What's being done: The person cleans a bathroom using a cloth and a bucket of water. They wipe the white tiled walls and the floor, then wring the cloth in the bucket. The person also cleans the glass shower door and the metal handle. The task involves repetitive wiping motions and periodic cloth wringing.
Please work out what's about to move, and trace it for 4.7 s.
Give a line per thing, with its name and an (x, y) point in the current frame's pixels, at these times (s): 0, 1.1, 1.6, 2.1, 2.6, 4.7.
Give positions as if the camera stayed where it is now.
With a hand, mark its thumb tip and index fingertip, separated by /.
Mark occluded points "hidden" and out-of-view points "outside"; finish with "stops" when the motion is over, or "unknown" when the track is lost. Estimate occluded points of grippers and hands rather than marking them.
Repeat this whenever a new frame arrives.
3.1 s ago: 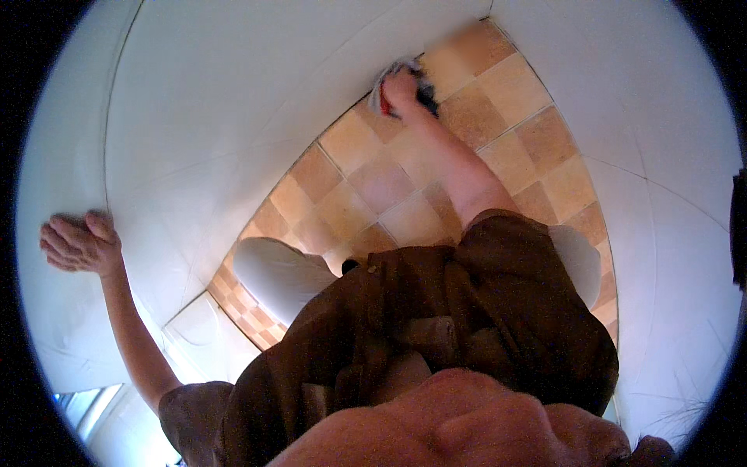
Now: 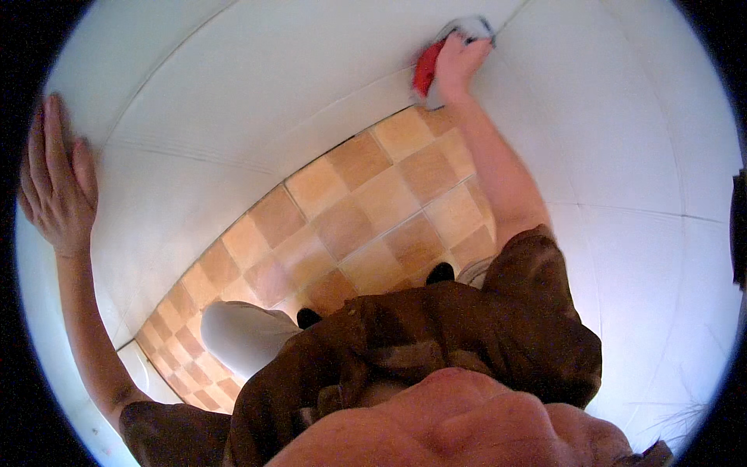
gray, navy and red cloth: (449, 58) (608, 43) (514, 106) (624, 75) (687, 235) (603, 117)

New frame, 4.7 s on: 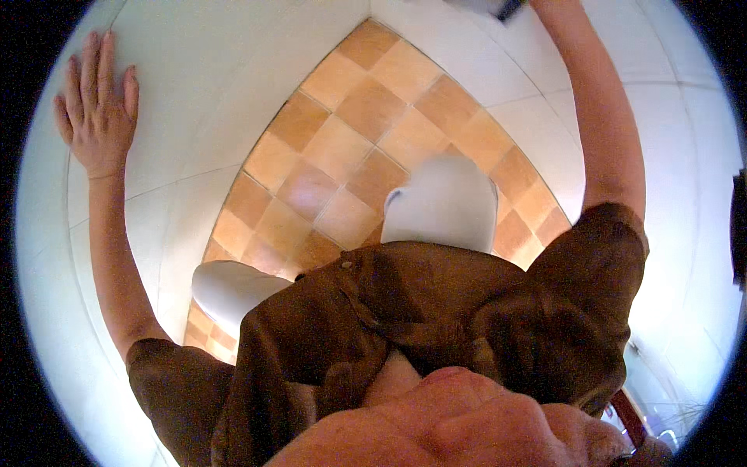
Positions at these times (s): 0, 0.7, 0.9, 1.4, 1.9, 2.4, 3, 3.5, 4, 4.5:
gray, navy and red cloth: (490, 7) (431, 51) (509, 132) (542, 133) (585, 136) (507, 60) (557, 32) (674, 92) hidden hidden
left hand: (120, 71)/(103, 43) (123, 78)/(102, 57) (122, 73)/(104, 47) (120, 78)/(102, 53) (123, 67)/(108, 39) (125, 80)/(103, 54) (129, 55)/(99, 25) (113, 72)/(90, 43) (124, 73)/(97, 38) (123, 76)/(94, 50)
right hand: outside (443, 71)/(429, 59) (510, 146)/(502, 131) outside (579, 146)/(579, 132) (519, 79)/(510, 58) outside unknown

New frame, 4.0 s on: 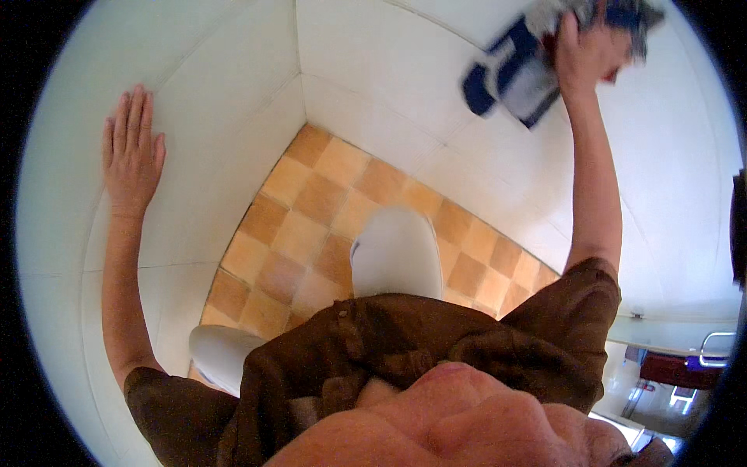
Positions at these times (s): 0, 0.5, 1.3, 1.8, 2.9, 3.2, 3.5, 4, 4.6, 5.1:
gray, navy and red cloth: (549, 53) (406, 13) (552, 197) (447, 179) (405, 168) (363, 121) (463, 189) (491, 254) (554, 223) (622, 183)
left hand: (158, 132)/(149, 92) (153, 137)/(141, 102) (159, 125)/(151, 89) (160, 126)/(144, 96) (149, 131)/(132, 100) (150, 130)/(139, 95) (152, 132)/(139, 93) (163, 128)/(155, 99) (167, 138)/(160, 108) (181, 114)/(171, 82)
right hand: (562, 12)/(586, 21) outside (537, 170)/(557, 166) (425, 164)/(438, 151) (391, 166)/(399, 153) (368, 152)/(374, 138) (451, 200)/(459, 188) (520, 239)/(521, 243) (588, 207)/(596, 208) (625, 117)/(651, 108)

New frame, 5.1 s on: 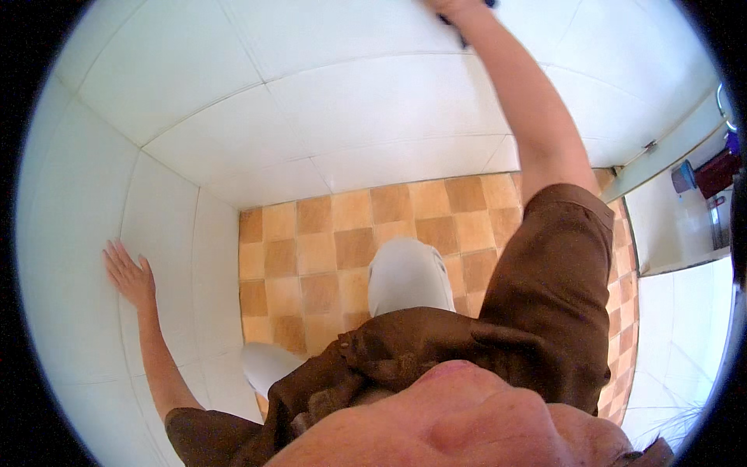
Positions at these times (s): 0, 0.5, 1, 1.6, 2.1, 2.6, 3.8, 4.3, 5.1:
gray, navy and red cloth: (467, 16) (507, 42) (561, 82) (566, 126) (534, 61) (612, 69) (500, 157) (542, 159) (481, 163)
left hand: (135, 254)/(114, 237) (272, 39)/outside (301, 25)/outside (330, 56)/(320, 18) (322, 77)/(310, 44) (326, 76)/(314, 43) (326, 52)/(319, 10) (328, 49)/(323, 1) (336, 40)/outside
right hand: outside outside (558, 50)/(573, 52) (569, 118)/(578, 119) (505, 70)/(532, 58) (615, 52)/(626, 62) (505, 148)/(515, 154) (546, 145)/(547, 149) (487, 158)/(483, 164)

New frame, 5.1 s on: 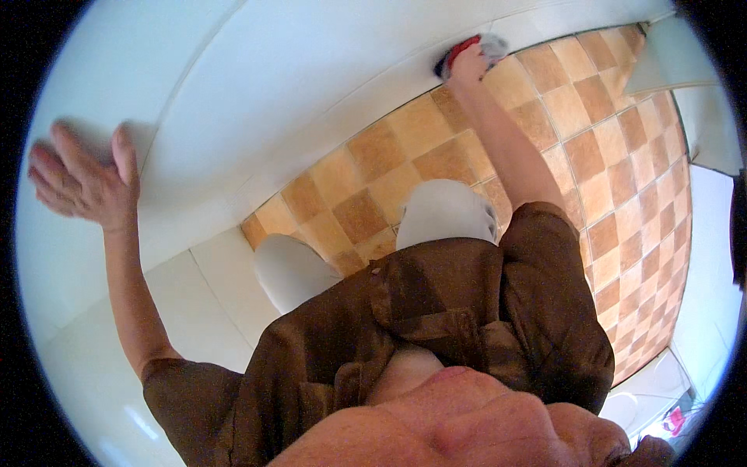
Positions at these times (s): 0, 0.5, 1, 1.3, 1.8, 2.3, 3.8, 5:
gray, navy and red cloth: (470, 55) (467, 30) (425, 64) (441, 45) (278, 214) (194, 252) (237, 226) (335, 158)
left hand: (124, 122)/(67, 114) (199, 194)/(171, 177) (256, 214)/(237, 195) (251, 202)/(236, 184) (253, 196)/(270, 190) (181, 252)/(168, 257) (231, 222)/(237, 218) (340, 165)/(351, 155)
right hand: (476, 47)/(473, 54) (475, 7)/(465, 9) (434, 30)/(432, 35) (436, 30)/(445, 24) (273, 225)/(262, 192) (285, 227)/(288, 215) (318, 253)/(318, 235) (322, 334)/(317, 324)

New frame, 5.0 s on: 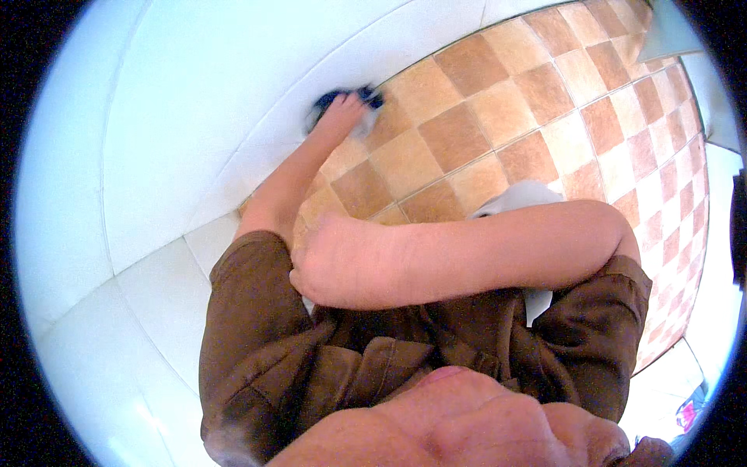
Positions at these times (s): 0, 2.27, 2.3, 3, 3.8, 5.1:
gray, navy and red cloth: (347, 110) (426, 5) (426, 8) (453, 18) outside outside
white plastic water bucket: (537, 304) (537, 304) (537, 304) (536, 296) (645, 230) (693, 200)
left hand: (352, 117)/(364, 106) (414, 20)/(443, 15) (416, 25)/(443, 21) (451, 30)/(452, 27) outside (534, 4)/(535, 4)
right hand: (332, 285)/(327, 274) (592, 104)/(597, 94) (590, 125)/(598, 115) (542, 232)/(563, 243) (619, 213)/(637, 199) unknown

